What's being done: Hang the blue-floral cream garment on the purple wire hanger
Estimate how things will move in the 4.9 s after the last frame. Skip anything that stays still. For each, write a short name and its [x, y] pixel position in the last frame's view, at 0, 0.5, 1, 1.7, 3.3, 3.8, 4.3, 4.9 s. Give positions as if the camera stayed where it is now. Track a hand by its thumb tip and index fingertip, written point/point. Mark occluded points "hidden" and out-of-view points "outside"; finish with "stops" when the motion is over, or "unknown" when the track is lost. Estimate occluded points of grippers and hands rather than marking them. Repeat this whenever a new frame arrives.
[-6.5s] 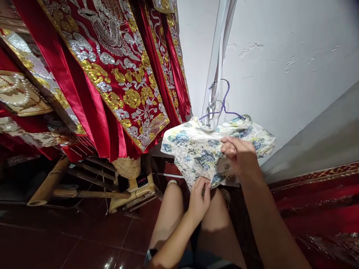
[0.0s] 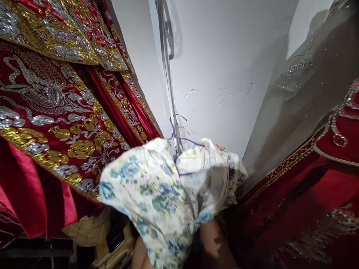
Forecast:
blue-floral cream garment: hidden [170, 196] [171, 192] [184, 183] [196, 186] [190, 209] [206, 250] [177, 204]

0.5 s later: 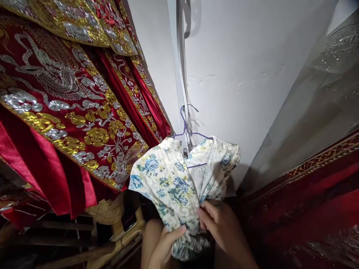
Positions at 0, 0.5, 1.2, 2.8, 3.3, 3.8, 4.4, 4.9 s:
blue-floral cream garment: [182, 187] [182, 182] [196, 175] [209, 178] [205, 201] [221, 242] [188, 194] [182, 190]
left hand: [187, 218]/[183, 206] [184, 211]/[177, 200] [204, 221]/[209, 229] [177, 181]/[177, 182] [235, 222]/[241, 221] unknown
right hand: [196, 210]/[204, 222] [200, 217]/[205, 230] [200, 160]/[201, 166] [204, 208]/[208, 218] unknown

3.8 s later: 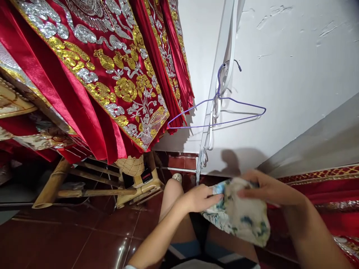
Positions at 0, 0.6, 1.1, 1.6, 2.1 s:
blue-floral cream garment: [238, 211] [205, 166] [203, 161] [211, 160] [213, 167]
right hand: [237, 193]/[237, 197] [221, 137]/[218, 131] [233, 148]/[241, 156] [245, 147]/[246, 152] [243, 150]/[243, 153]

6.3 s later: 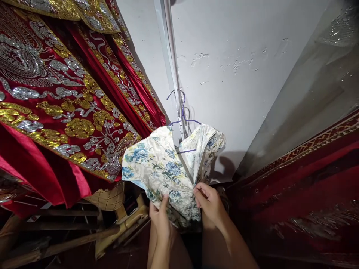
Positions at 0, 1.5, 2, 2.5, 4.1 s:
blue-floral cream garment: [177, 172] [182, 160] [194, 167] [188, 193] [187, 174]
left hand: [165, 195]/[157, 192] [152, 133]/[155, 136] unknown
right hand: [193, 188]/[196, 198] [183, 154]/[187, 159] [209, 182]/[216, 191] unknown

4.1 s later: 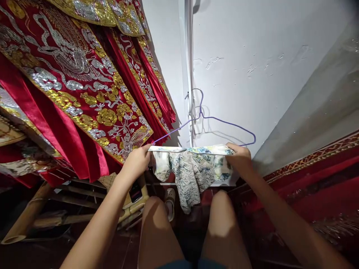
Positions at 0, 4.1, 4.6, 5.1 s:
blue-floral cream garment: [192, 169] [186, 166] [196, 159] [190, 160]
left hand: [150, 152]/[155, 147] [172, 185]/[169, 182] [195, 192]/[194, 186] [196, 193]/[199, 193]

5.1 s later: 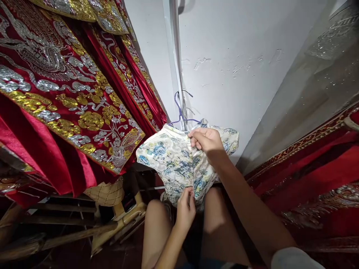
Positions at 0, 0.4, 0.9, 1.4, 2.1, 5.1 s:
blue-floral cream garment: [185, 161] [185, 164] [187, 152] [193, 161] [192, 195] [149, 205]
purple wire hanger: [182, 121] [182, 121] [182, 121] [182, 121] [182, 121] [158, 155]
left hand: [193, 193]/[196, 193] [184, 142]/[187, 137] unknown
right hand: [190, 135]/[189, 138] [189, 143]/[189, 147] [191, 173]/[196, 180] [199, 191]/[203, 197] [189, 189]/[188, 186] [190, 180]/[190, 148]

